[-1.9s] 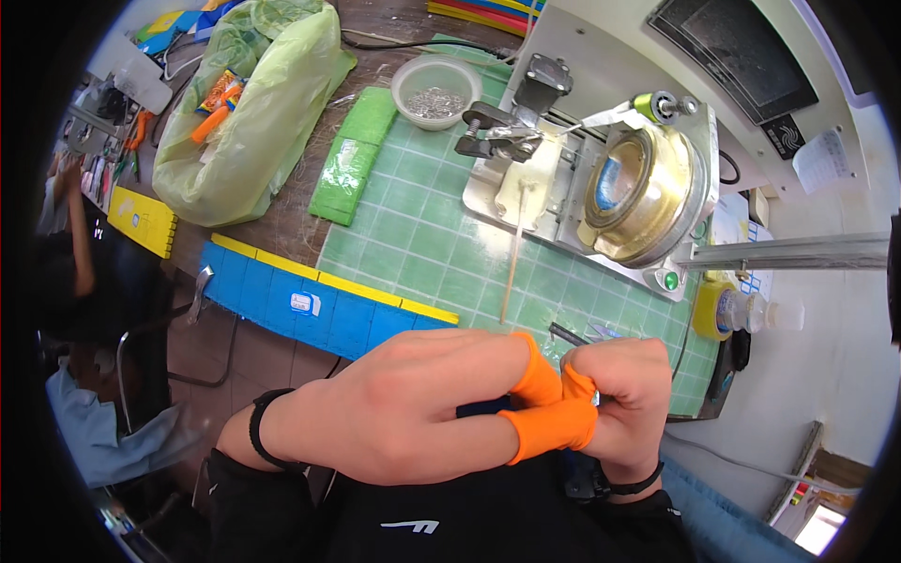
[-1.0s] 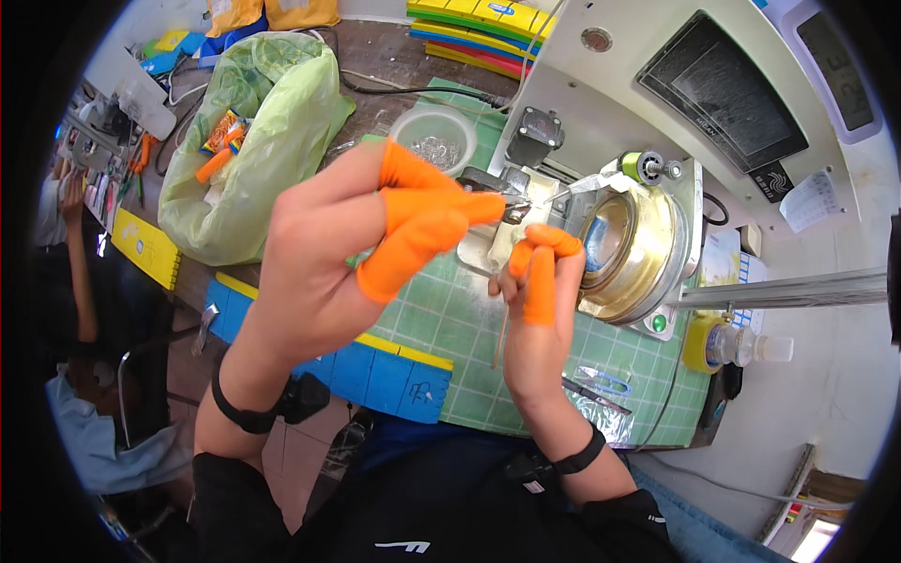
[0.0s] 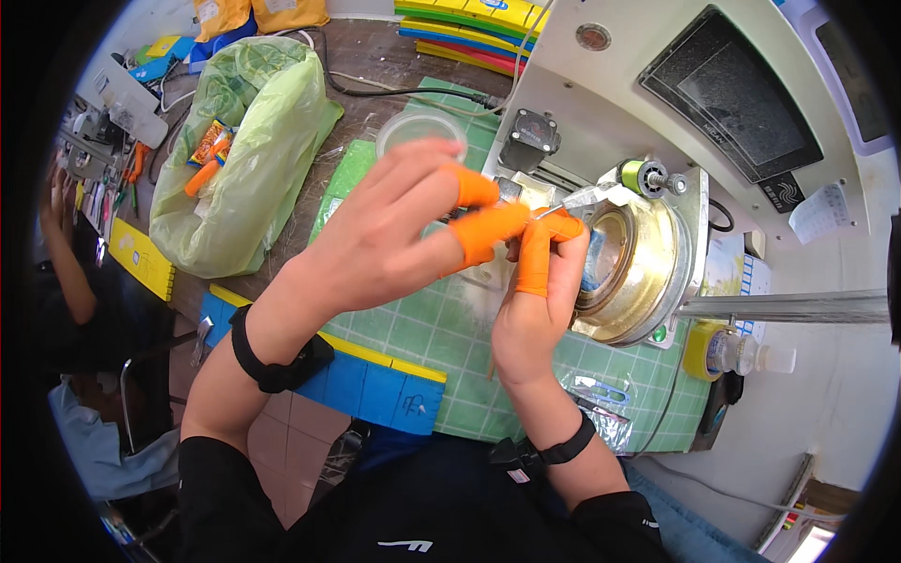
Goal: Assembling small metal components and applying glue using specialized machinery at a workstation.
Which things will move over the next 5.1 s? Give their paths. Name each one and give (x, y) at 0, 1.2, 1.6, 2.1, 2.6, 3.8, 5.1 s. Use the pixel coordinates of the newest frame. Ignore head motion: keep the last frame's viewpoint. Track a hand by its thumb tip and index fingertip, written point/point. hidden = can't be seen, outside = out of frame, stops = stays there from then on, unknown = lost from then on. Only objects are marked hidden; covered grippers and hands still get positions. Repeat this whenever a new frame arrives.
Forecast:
small white glue bottle with teal nozzle: (773, 360) (773, 360) (773, 360) (844, 402) (737, 277) (719, 274) (705, 456)
small metal hook: (535, 215) (537, 257) (540, 269) (545, 284) (541, 283) (540, 285) hidden
left hand: (457, 234)/(494, 195) (501, 271)/(505, 260) (492, 266)/(490, 251) (519, 295)/(522, 273) (516, 294)/(520, 268) (520, 295)/(521, 271) (466, 265)/(460, 249)
right hand: (531, 231)/(531, 220) (500, 329)/(471, 328) (774, 389)/(788, 371) (854, 424)/(859, 381) (792, 287)/(743, 206) (754, 292)/(738, 213) (706, 473)/(701, 420)

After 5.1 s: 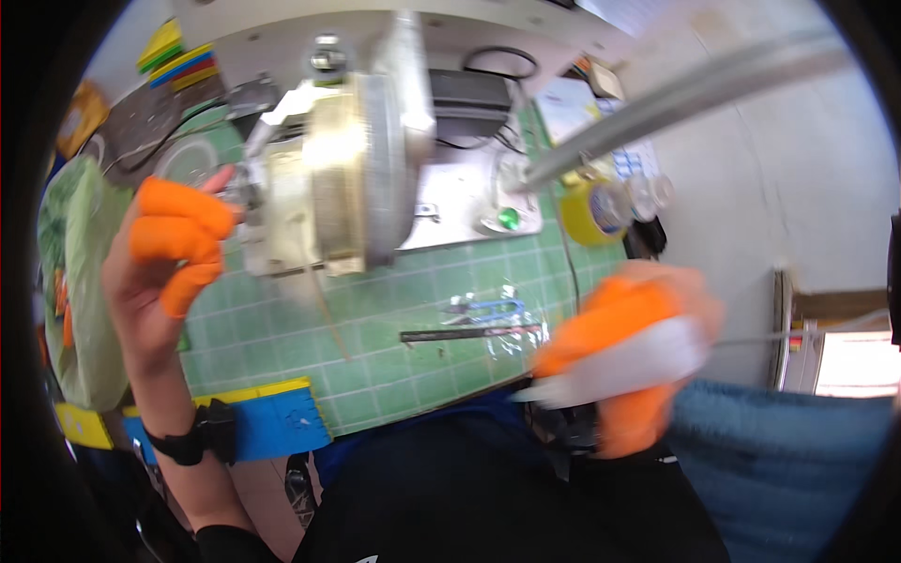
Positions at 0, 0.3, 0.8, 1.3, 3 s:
small white glue bottle with teal nozzle: (626, 363) (708, 330) (625, 296) stops
left hand: (218, 270)/(205, 258) (157, 222)/(154, 219) unknown
right hand: (639, 385)/(604, 312) (704, 316)/(698, 318) (615, 292)/(633, 294) (585, 392)/(594, 380) (648, 344)/(651, 343)

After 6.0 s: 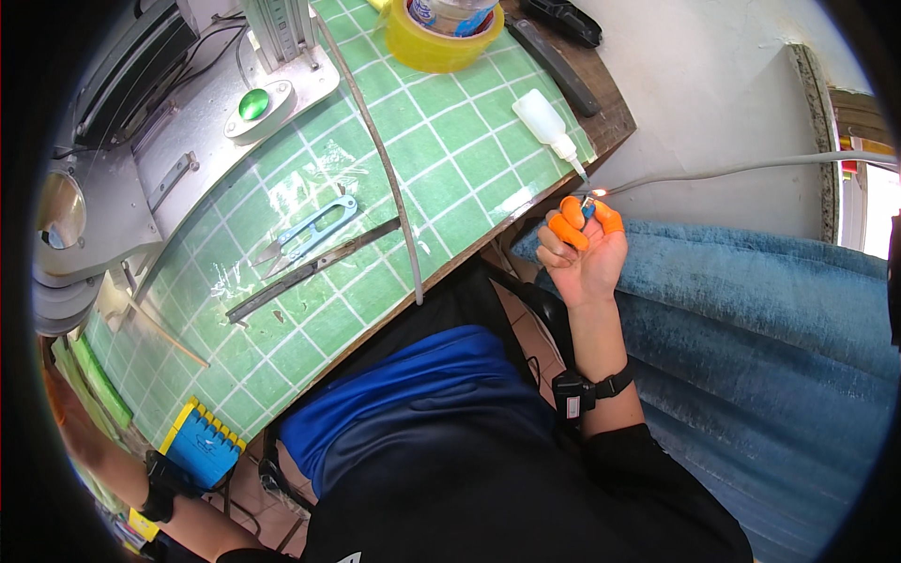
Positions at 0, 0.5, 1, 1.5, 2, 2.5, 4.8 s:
teal lighter: (587, 211) (686, 204) (619, 71) (603, 73) stops
right hand: (598, 201)/(585, 227) (700, 188)/(669, 188) (621, 89)/(638, 68) (544, 133)/(567, 108) unknown

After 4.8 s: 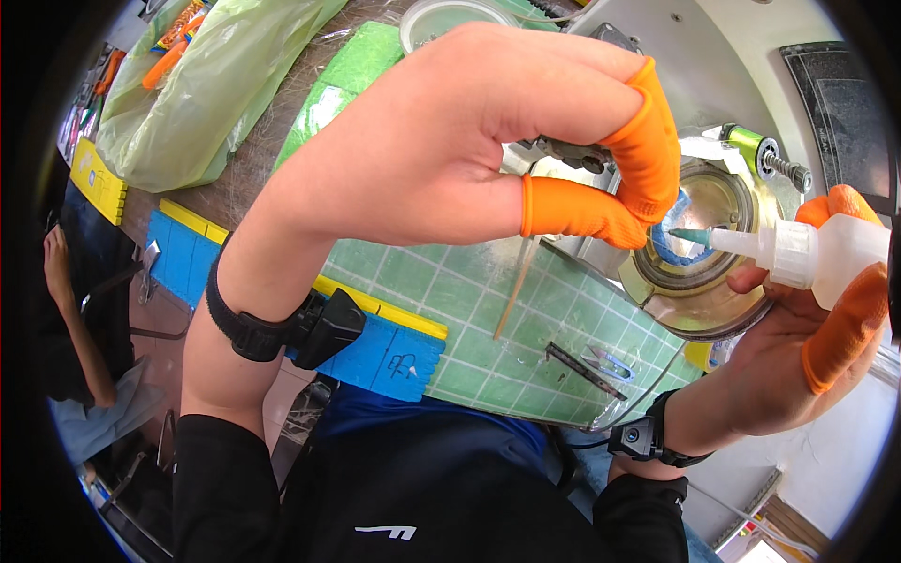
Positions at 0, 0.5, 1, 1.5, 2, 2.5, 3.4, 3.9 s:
small white glue bottle with teal nozzle: (831, 258) (809, 368) (805, 389) (772, 370) stops
long black flat strip tool: (586, 372) (586, 372) (586, 372) (586, 372) (560, 392) (854, 386) (773, 320) (743, 479)
right hand: (888, 297)/(821, 185) (845, 422)/(817, 316) (800, 388)/(810, 379) (645, 426)/(659, 413) (585, 404)/(585, 392) unknown

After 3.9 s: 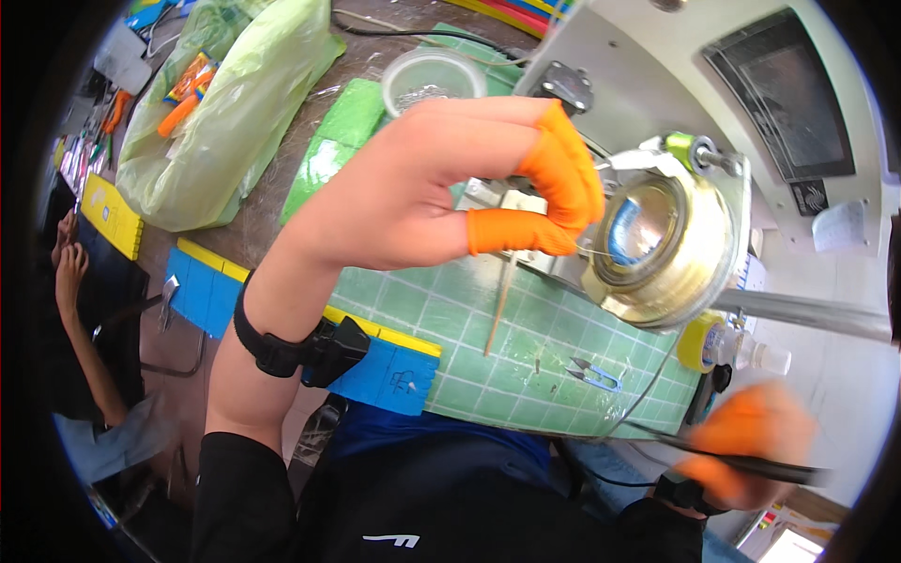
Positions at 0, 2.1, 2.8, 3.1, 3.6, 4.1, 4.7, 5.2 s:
long black flat strip tool: (732, 459) (580, 374) stops
small metal hook: (586, 249) (285, 514) (319, 511) (327, 510) (322, 504) (308, 472) (296, 460) (268, 397)
left hand: (549, 253)/(553, 224) (289, 524)/(266, 514) (321, 519)/(288, 506) (314, 501)/(289, 495) (320, 503)/(290, 491) (288, 479)/(254, 457) (293, 476)/(275, 438) (130, 423)/(105, 414)
right hand: (681, 468)/(704, 442) (369, 531)/(354, 499) (324, 526)/(325, 497) (327, 529)/(335, 485) (320, 524)/(326, 481) (309, 501)/(318, 471) (329, 471)/(294, 461) (345, 407)/(303, 344)

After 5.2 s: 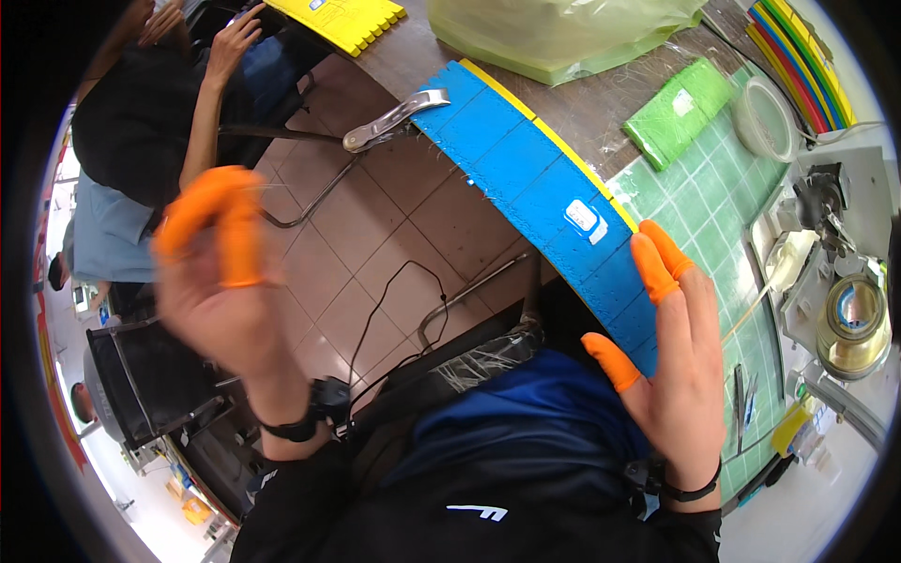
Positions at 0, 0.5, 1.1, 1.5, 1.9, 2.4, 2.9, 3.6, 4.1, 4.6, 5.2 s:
small metal hook: (545, 290) (517, 223) (515, 221) hidden hidden hidden hidden hidden hidden hidden hidden
left hand: (244, 223)/(205, 190) (488, 240)/(509, 219) (496, 239)/(502, 219) (472, 273)/(485, 242) (666, 463)/(738, 412) (706, 422)/(769, 398) (807, 300)/(799, 238) (739, 122)/(742, 111) (752, 121)/(757, 120) (757, 116)/(765, 115) (774, 115)/(780, 108)
right hand: (607, 342)/(642, 256) (623, 340)/(633, 268) (622, 341)/(631, 272) (606, 348)/(639, 275) (640, 502)/(668, 481) (691, 467)/(717, 442) (714, 388)/(745, 334) (732, 376)/(734, 356) (725, 376)/(737, 367) stops

